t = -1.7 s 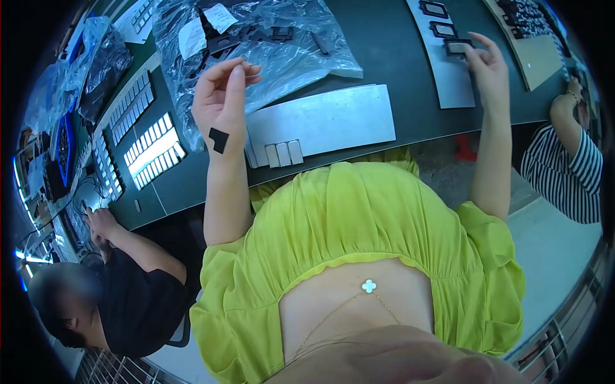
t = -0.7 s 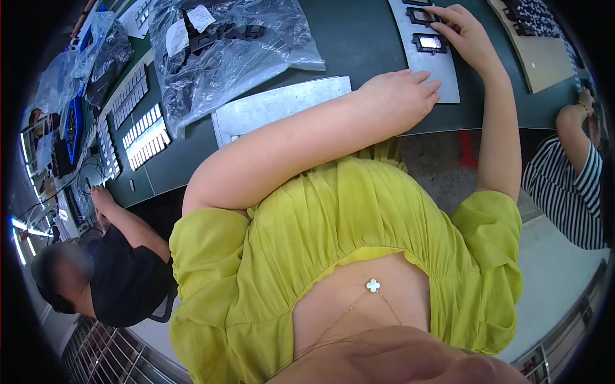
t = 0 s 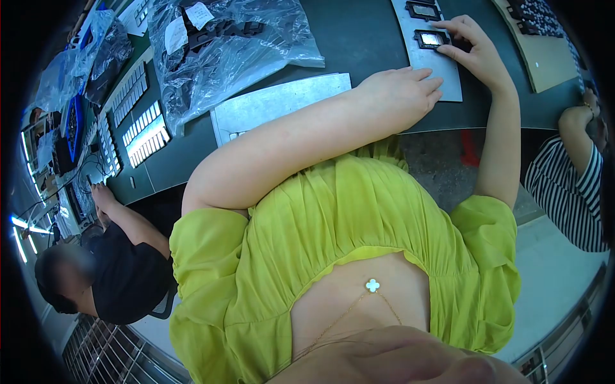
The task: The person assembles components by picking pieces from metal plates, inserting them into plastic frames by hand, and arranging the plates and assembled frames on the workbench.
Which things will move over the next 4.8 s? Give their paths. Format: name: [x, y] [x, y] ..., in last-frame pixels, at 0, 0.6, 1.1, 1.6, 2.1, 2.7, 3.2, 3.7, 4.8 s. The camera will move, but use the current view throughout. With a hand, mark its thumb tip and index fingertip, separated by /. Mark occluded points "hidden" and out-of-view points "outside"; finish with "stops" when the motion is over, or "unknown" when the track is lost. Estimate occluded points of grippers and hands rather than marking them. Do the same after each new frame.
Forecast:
black plastic frame: hidden hidden hidden hidden hidden [200, 122] [214, 135] [196, 134] [222, 147]
small shiny rectangular insert: [254, 140] [254, 140] [254, 140] [254, 140] [253, 141] [258, 87] [254, 94] [244, 95] [237, 137]
left hand: [411, 103]/[436, 89] [410, 100]/[438, 87] [265, 62]/[268, 31] [258, 19]/[241, 20] [189, 63]/[188, 53] [206, 129]/[199, 103] [228, 151]/[215, 117] [165, 137]/[217, 116] [195, 132]/[230, 128]
right hand: [443, 46]/[434, 26] [440, 39]/[434, 21] [460, 43]/[458, 32] [303, 101]/[294, 94] [256, 147]/[242, 142] [241, 82]/[244, 71] [247, 91]/[245, 86] [235, 109]/[223, 104] [229, 138]/[219, 125]

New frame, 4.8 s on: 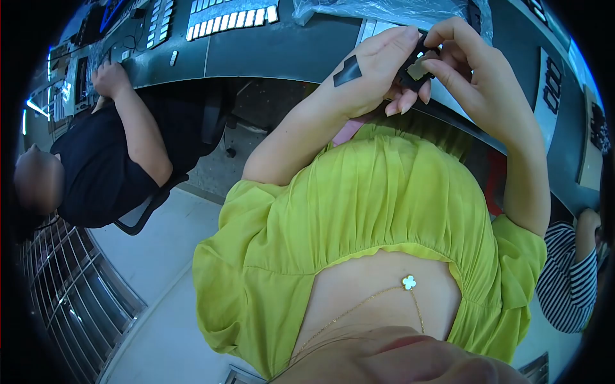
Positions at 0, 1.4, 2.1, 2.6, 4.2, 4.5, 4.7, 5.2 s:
black plastic frame: [417, 67] [476, 97] [473, 105] [552, 118] stops
small shiny rectangular insert: [419, 68] [466, 93] [465, 100] hidden hidden hidden hidden hidden
small shiny rectangular insert: [395, 75] [395, 75] [395, 75] [395, 75] [395, 75] [396, 75] [398, 73] [430, 65]
left hand: [411, 30]/[432, 57] [471, 91]/[474, 99] [474, 95]/[471, 110] [488, 91]/[486, 81] unknown
right hand: [432, 66]/[433, 46] [511, 71]/[496, 85] [479, 95]/[494, 109] [556, 122]/[560, 113] unknown

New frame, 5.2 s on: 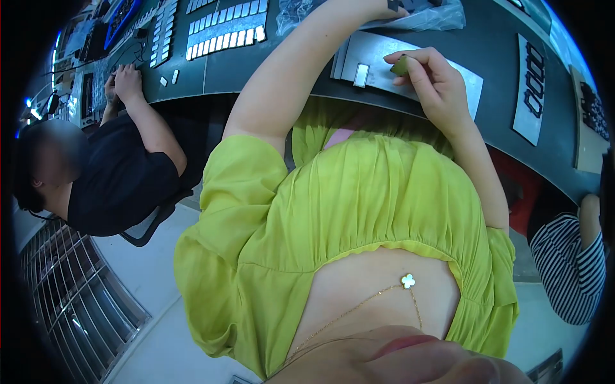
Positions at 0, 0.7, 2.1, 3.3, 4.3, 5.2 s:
black plastic frame: hidden [412, 20] [412, 59] [424, 48] [527, 122] [528, 123]
small shiny rectangular insert: [401, 65] [446, 60] [454, 68] [429, 80] hidden hidden
left hand: [398, 9]/outside [416, 37]/[412, 14] [369, 17]/[430, 50] [412, 22]/[430, 36] [424, 47]/[432, 37] [332, 18]/[339, 8]
right hand: [404, 65]/[398, 65] [461, 58]/[457, 48] [469, 47]/[464, 28] [426, 35]/[431, 16] [528, 123]/[547, 130] [520, 98]/[547, 100]

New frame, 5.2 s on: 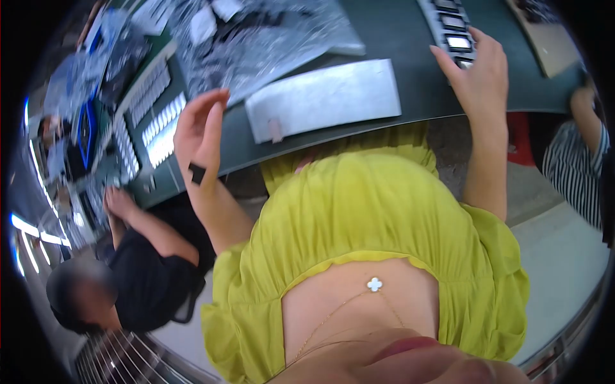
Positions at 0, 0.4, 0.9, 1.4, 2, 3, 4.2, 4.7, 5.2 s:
small shiny rectangular insert: [276, 130] [276, 130] [250, 125] [223, 121] [226, 116] [224, 116] [226, 129] [257, 84] [278, 75]
metal plate holding black frames: [449, 26] [449, 26] [449, 26] [449, 26] [449, 26] [457, 40] hidden hidden hidden
rectangular metal plate: [327, 99] [293, 113] [304, 102] [534, 48] [509, 53] [512, 59] [449, 16] [450, 27] [450, 27]
left hand: [216, 107]/[218, 93] [246, 145]/[228, 120] [277, 134]/[274, 121] [215, 128]/[216, 117] [218, 121]/[220, 111] [211, 123]/[217, 110] [207, 136]/[218, 122] [220, 96]/[246, 79] [241, 76]/[273, 64]
right hand: [434, 52]/[466, 31] [356, 116]/[323, 72] [359, 114]/[333, 76] [518, 73]/[545, 74] [509, 70]/[525, 65] [483, 79]/[481, 60] [440, 39]/[465, 28] [291, 80]/[273, 68] [284, 76]/[265, 68]

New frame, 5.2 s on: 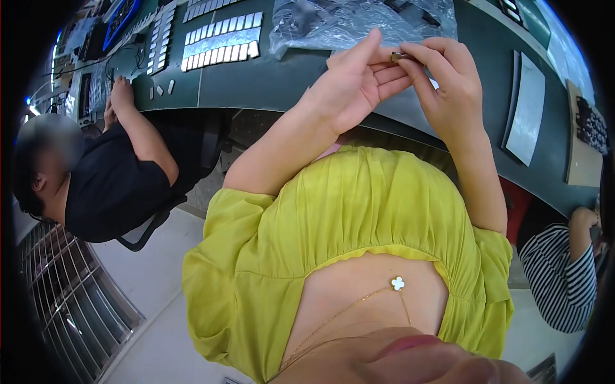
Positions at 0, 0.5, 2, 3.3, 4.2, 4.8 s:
black plastic frame: hidden hidden [397, 8] [406, 9] [409, 12] [411, 21]
small shiny rectangular insert: [401, 56] [433, 60] [406, 5] [408, 19] [408, 19] [407, 25]
left hand: [378, 33]/[407, 45] [399, 7]/outside [385, 14]/outside [393, 20]/[395, 3] [401, 29]/[396, 10] [401, 28]/[396, 15]
right hand: [411, 60]/[407, 44] [439, 65]/[439, 59] [416, 7]/outside [420, 17]/[419, 13] [423, 21]/[424, 29] [422, 22]/[422, 27]

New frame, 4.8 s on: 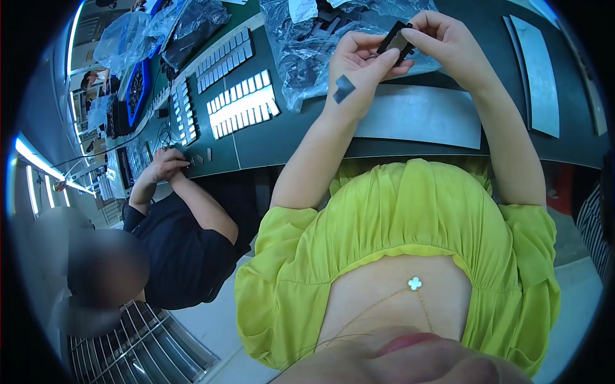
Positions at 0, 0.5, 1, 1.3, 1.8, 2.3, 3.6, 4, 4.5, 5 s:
black plastic frame: [396, 43] [398, 48] [536, 29] [533, 30] [524, 30] stops
rectangular metal plate: [538, 75] [538, 75] [538, 75] [538, 80] [527, 63] [525, 72] stops
metal plate with rows of shiny inserts: [242, 104] [242, 104] [242, 104] [242, 104] [242, 104] [242, 104] [248, 104] [246, 115] [412, 102] [410, 103]
left hand: [391, 51]/[382, 38] [387, 47]/[387, 42] [375, 37]/[381, 33] [364, 35]/[373, 31] [367, 35]/[369, 28] [249, 104]/[246, 96] [208, 134]/[213, 134] [202, 157]/[208, 159] [340, 107]/[338, 110] [343, 116]/[338, 109]
right hand: [408, 34]/[411, 38] [405, 37]/[406, 39] [544, 32]/[543, 25] [530, 32]/[549, 27] [510, 43]/[535, 33] [409, 57]/[404, 35] [265, 77]/[277, 76] [269, 84]/[275, 85] [482, 106]/[480, 105] [476, 106]/[474, 88]

